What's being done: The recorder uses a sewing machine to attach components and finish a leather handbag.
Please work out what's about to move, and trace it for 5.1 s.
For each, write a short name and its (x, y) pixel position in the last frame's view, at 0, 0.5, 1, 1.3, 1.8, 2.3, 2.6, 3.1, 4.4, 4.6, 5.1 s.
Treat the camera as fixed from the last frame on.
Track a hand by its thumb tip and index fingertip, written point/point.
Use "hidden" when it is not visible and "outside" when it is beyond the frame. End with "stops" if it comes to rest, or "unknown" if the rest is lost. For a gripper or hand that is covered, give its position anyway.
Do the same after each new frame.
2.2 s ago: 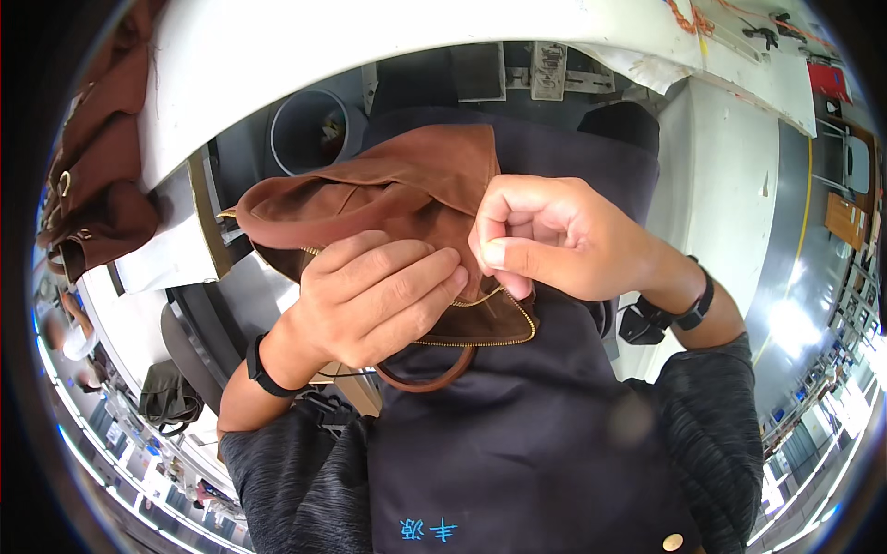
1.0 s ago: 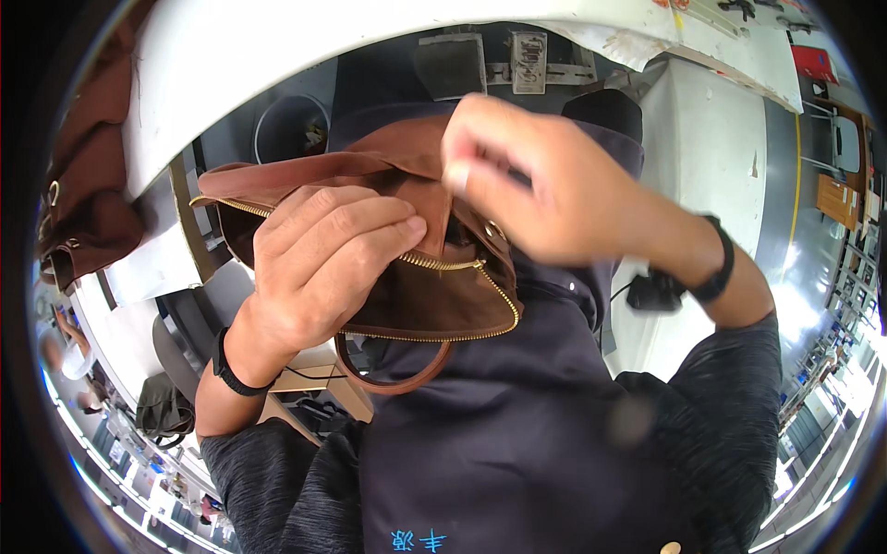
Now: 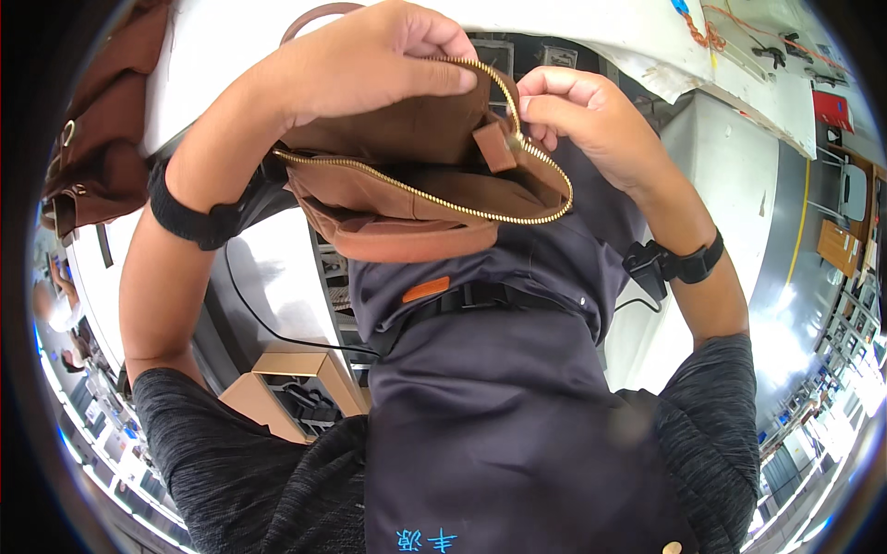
brown leather handbag with gold zipper: (423, 166) (410, 187) (399, 212) (401, 215) (409, 200) (419, 228) (408, 174) (416, 149) (417, 156) (414, 153) (401, 181)
blue thread snips on an orange cord: (679, 6) (679, 6) (679, 6) (679, 6) (679, 6) (679, 6) (679, 6) (679, 6) outside outside (484, 107)
left hand: (476, 82)/(469, 89) (425, 139)/(450, 117) (410, 255)/(430, 233) (415, 239)/(433, 221) (418, 184)/(444, 148) (447, 72)/(470, 114) (432, 52)/(429, 86) (448, 49)/(461, 58) (425, 47)/(450, 62) (413, 48)/(440, 63) (389, 50)/(421, 56)
right hand: (520, 103)/(508, 111) (516, 89)/(499, 105) (460, 206)/(471, 217) (476, 150)/(482, 165) (484, 204)/(478, 134) (512, 105)/(476, 100) (504, 70)/(472, 74) (500, 53)/(471, 49) outside outside (469, 119)/(469, 124)

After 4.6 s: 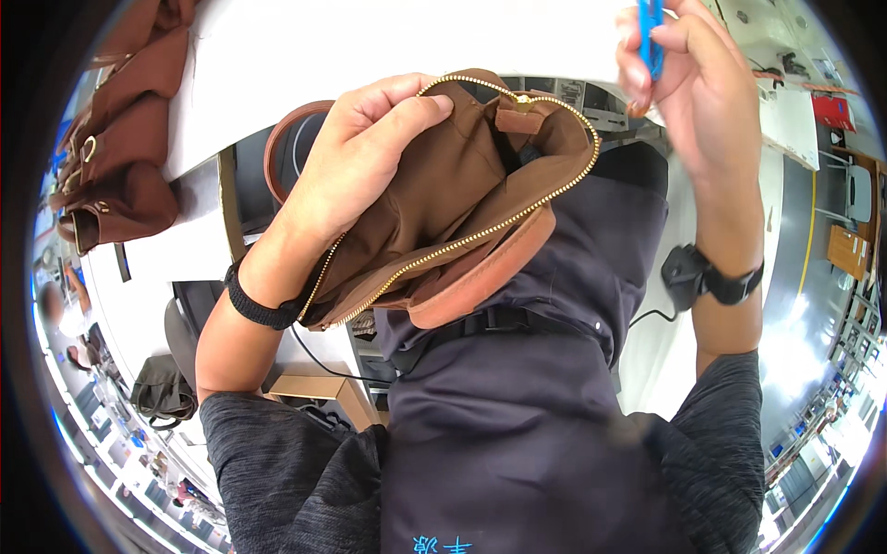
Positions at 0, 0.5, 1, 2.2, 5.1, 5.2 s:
brown leather handbag with gold zipper: (443, 198) (431, 224) (430, 224) (440, 233) (458, 237) (455, 236)
blue thread snips on an orange cord: (650, 30) (509, 157) (485, 147) (494, 170) (541, 162) (529, 171)
left hand: (441, 97)/(464, 110) (417, 98)/(446, 102) (409, 110)/(435, 114) (426, 118)/(454, 122) (456, 111)/(476, 127) (450, 111)/(473, 126)
right hand: (661, 19)/(633, 4) (495, 168)/(494, 171) (476, 161)/(485, 175) (482, 146)/(472, 179) (502, 158)/(524, 143) (488, 170)/(518, 147)

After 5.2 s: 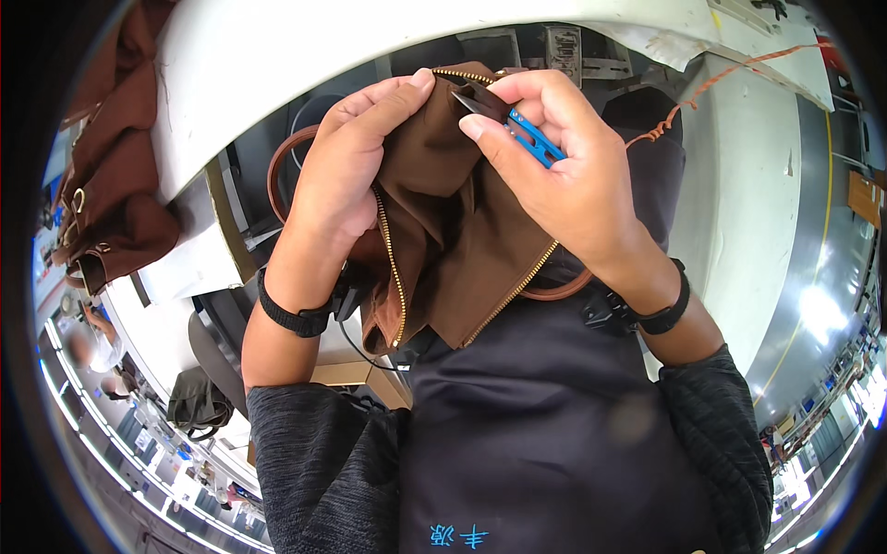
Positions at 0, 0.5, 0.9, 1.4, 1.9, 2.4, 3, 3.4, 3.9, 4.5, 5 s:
brown leather handbag with gold zipper: (446, 208) (444, 208) (450, 208) (453, 206) (451, 207) (455, 210) (460, 211) (461, 214) (465, 214) (447, 218) (449, 214)
blue thread snips on an orange cord: (514, 126) (518, 121) (535, 108) (508, 127) (514, 122) (530, 102) (547, 103) (511, 99) (520, 92) (504, 130) (505, 130)
left hand: (418, 76)/(449, 88) (416, 78)/(446, 86) (420, 80)/(447, 87) (414, 83)/(441, 85) (413, 83)/(444, 86) (423, 87)/(452, 90) (435, 91)/(463, 93) (447, 90)/(472, 105) (451, 85)/(472, 103) (422, 85)/(450, 102) (438, 116)/(458, 100)
right hand: (469, 131)/(501, 102) (476, 132)/(506, 99) (487, 116)/(514, 87) (472, 135)/(498, 103) (475, 129)/(499, 99) (469, 116)/(490, 121) (502, 88)/(515, 79) (486, 114)/(484, 96) (489, 100)/(483, 91) (474, 149)/(496, 111) (480, 133)/(494, 105)

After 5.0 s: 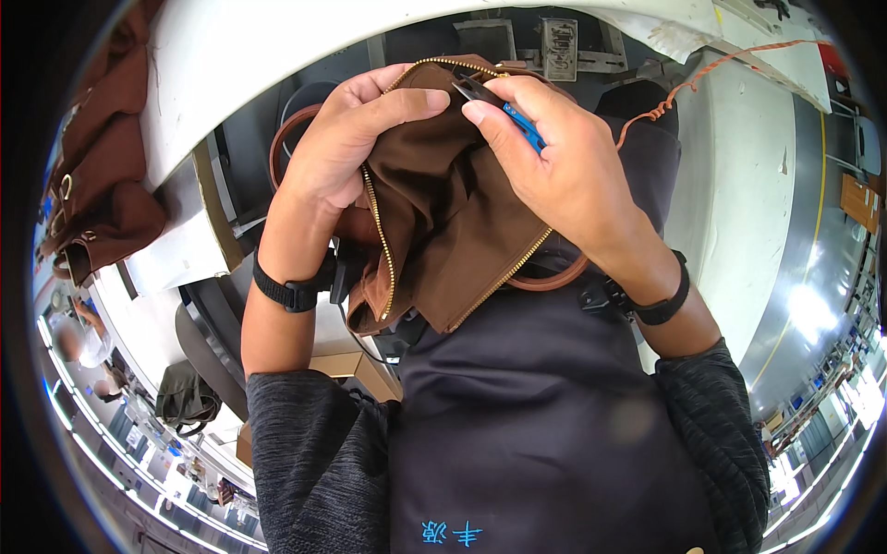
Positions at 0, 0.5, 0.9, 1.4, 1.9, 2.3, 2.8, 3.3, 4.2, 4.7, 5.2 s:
brown leather handbag with gold zipper: (443, 197) (450, 198) (447, 198) (451, 198) (454, 199) (451, 198) (452, 199) (455, 198) (459, 200) stops
blue thread snips on an orange cord: (504, 111) (526, 118) (510, 117) (507, 118) (534, 117) (522, 122) (515, 121) (521, 122) (560, 124) (528, 98) (527, 84)
left hand: (435, 96)/(456, 81) (432, 75)/(453, 83) (432, 71)/(453, 86) unknown
right hand: (478, 113)/(493, 86) (490, 124)/(510, 99) (477, 126)/(497, 101) (475, 125)/(492, 108) (500, 107)/(510, 99) (487, 124)/(508, 110) (484, 131)/(497, 102) (490, 127)/(503, 109) (504, 139)/(522, 109) (504, 111)/(511, 95) (489, 86)/(501, 79)

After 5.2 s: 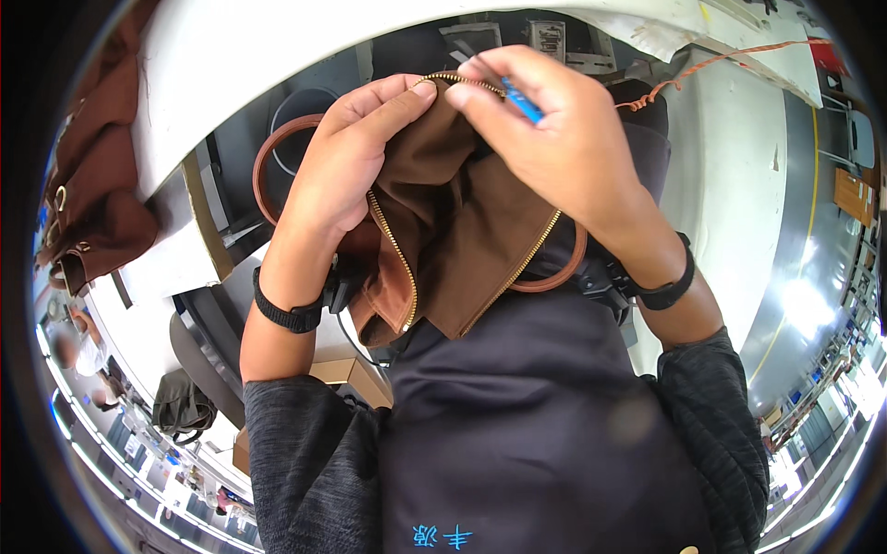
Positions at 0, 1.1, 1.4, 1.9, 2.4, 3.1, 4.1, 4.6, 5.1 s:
brown leather handbag with gold zipper: (446, 208) (466, 207) (461, 206) (455, 212) (461, 206) (461, 206) (425, 208) (414, 216) (421, 222)
blue thread snips on an orange cord: (506, 87) (547, 139) (568, 147) (507, 119) (492, 54) (517, 45) (492, 82) (486, 91) (478, 62)
left hand: (424, 87)/(445, 98) (450, 258)/(464, 211) (451, 247)/(471, 208) (468, 243)/(488, 219) (464, 239)/(477, 176) (468, 217)/(491, 185) (389, 84)/(414, 93) (404, 135)/(400, 117) (400, 102)/(419, 98)
right hand: (467, 91)/(480, 83) (528, 184)/(482, 175) (549, 169)/(549, 150) (486, 159)/(492, 157) (461, 97)/(464, 111) (481, 78)/(494, 98) (457, 114)/(449, 107) (447, 126)/(439, 112) (440, 98)/(450, 89)

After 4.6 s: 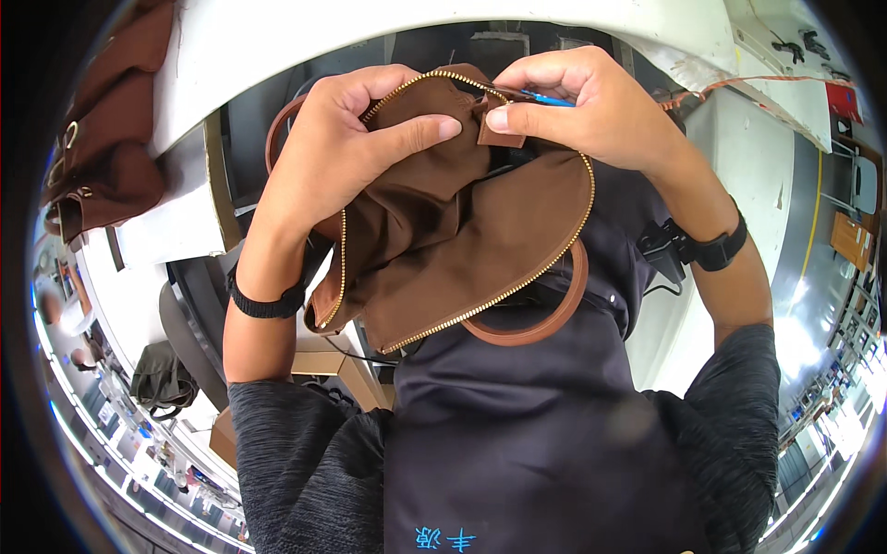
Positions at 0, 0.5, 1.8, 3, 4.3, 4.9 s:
brown leather handbag with gold zipper: (450, 208) (458, 214) (448, 209) (402, 163) hidden hidden
blue thread snips on an orange cord: (538, 97) (536, 67) (543, 89) (546, 59) hidden hidden
left hand: (454, 126)/(448, 107) (459, 91)/(473, 92) (448, 171)/(459, 102) (338, 248)/(327, 195) unknown
right hand: (497, 123)/(487, 110) (496, 95)/(504, 88) (502, 118)/(496, 98) (522, 75)/(510, 62) (649, 49)/(651, 26) (659, 34)/(660, 19)

